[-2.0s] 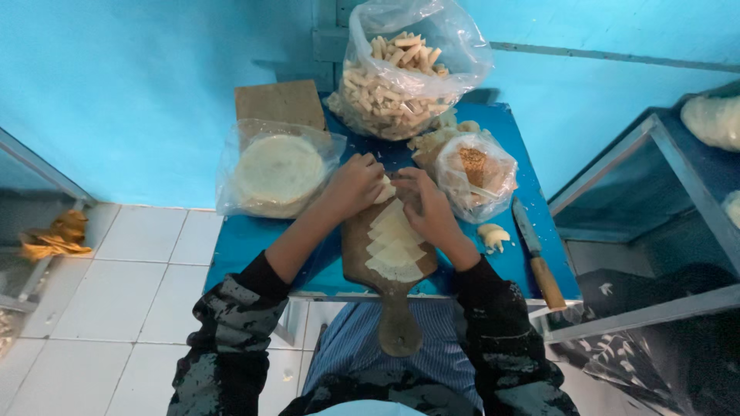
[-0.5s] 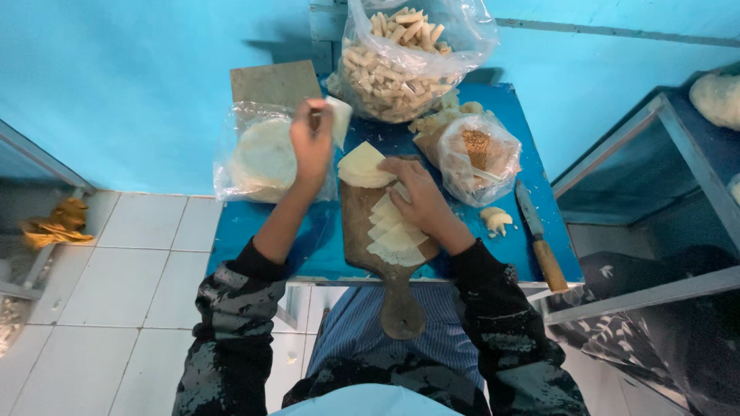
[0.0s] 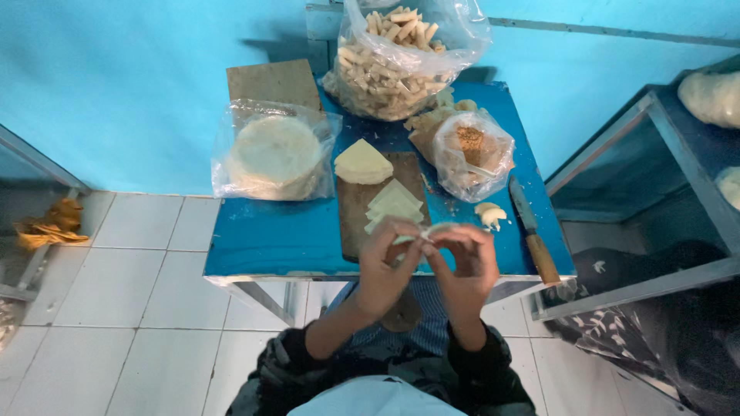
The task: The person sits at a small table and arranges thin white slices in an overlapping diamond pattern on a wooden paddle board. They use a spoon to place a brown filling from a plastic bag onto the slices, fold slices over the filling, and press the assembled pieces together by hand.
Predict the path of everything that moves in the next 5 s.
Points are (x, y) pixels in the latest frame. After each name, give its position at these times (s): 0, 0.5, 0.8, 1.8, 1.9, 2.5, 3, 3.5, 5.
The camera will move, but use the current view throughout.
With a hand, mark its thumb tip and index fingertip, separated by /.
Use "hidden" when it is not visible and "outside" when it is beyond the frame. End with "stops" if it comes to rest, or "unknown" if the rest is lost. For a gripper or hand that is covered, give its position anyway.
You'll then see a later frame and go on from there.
thin white wrapper slice: (423, 233) (406, 251) (351, 229) hidden hidden (394, 280) (397, 255) (396, 263) (399, 267)
thin white wrapper slice: (434, 231) (416, 251) (434, 247) (395, 249) (395, 250) (394, 244) stops
left hand: (419, 245)/(417, 236) (394, 242)/(398, 237) (326, 223)/(332, 220) (380, 257)/(374, 232) (379, 261)/(373, 233) (414, 303)/(393, 225) (378, 239)/(381, 235) (372, 277)/(380, 269) (387, 324)/(404, 308)
right hand: (426, 250)/(453, 229) (434, 251)/(454, 235) (466, 242)/(477, 233) (417, 264)/(423, 250) (416, 267)/(422, 251) (406, 271)/(417, 246) (418, 239)/(429, 225) (418, 274)/(420, 262) (434, 261)/(424, 243)

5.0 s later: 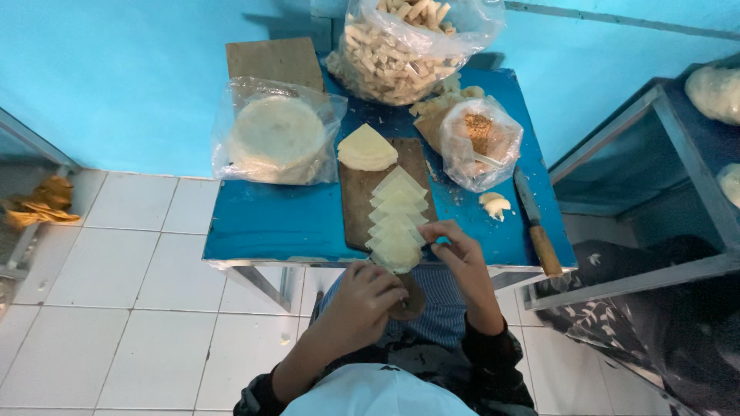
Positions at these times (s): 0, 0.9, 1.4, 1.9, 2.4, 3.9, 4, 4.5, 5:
left hand: (385, 311)/(403, 296) (369, 272)/(381, 254) (374, 268)/(385, 250) (377, 270)/(387, 250) (379, 270)/(389, 251) (379, 258)/(384, 231) (380, 256)/(385, 230) (380, 255)/(385, 230) (380, 251)/(380, 225)
right hand: (433, 250)/(424, 232) (451, 244)/(435, 222) (448, 242)/(437, 231) (461, 249)/(445, 236) (425, 252)/(401, 233) (423, 238)/(399, 221) (422, 241)/(400, 226) (434, 232)/(412, 213) (438, 222)/(413, 197)

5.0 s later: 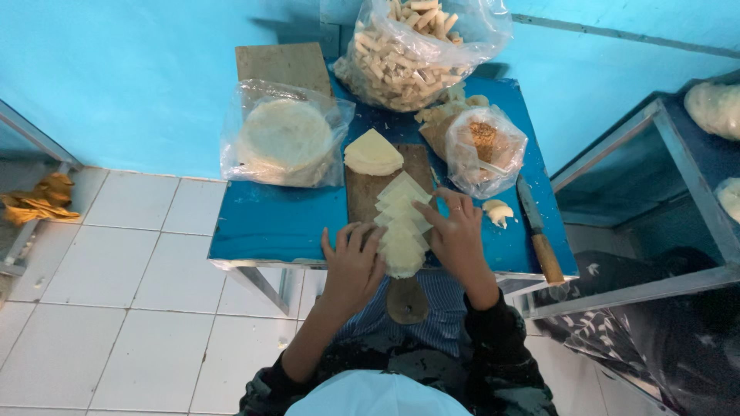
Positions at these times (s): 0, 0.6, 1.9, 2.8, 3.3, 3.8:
left hand: (381, 256)/(382, 229) (387, 230)/(389, 212) stops
right hand: (440, 228)/(416, 202) (437, 210)/(416, 195) (431, 196)/(409, 173) (437, 224)/(408, 202) (431, 210)/(415, 200) (435, 218)/(415, 203)

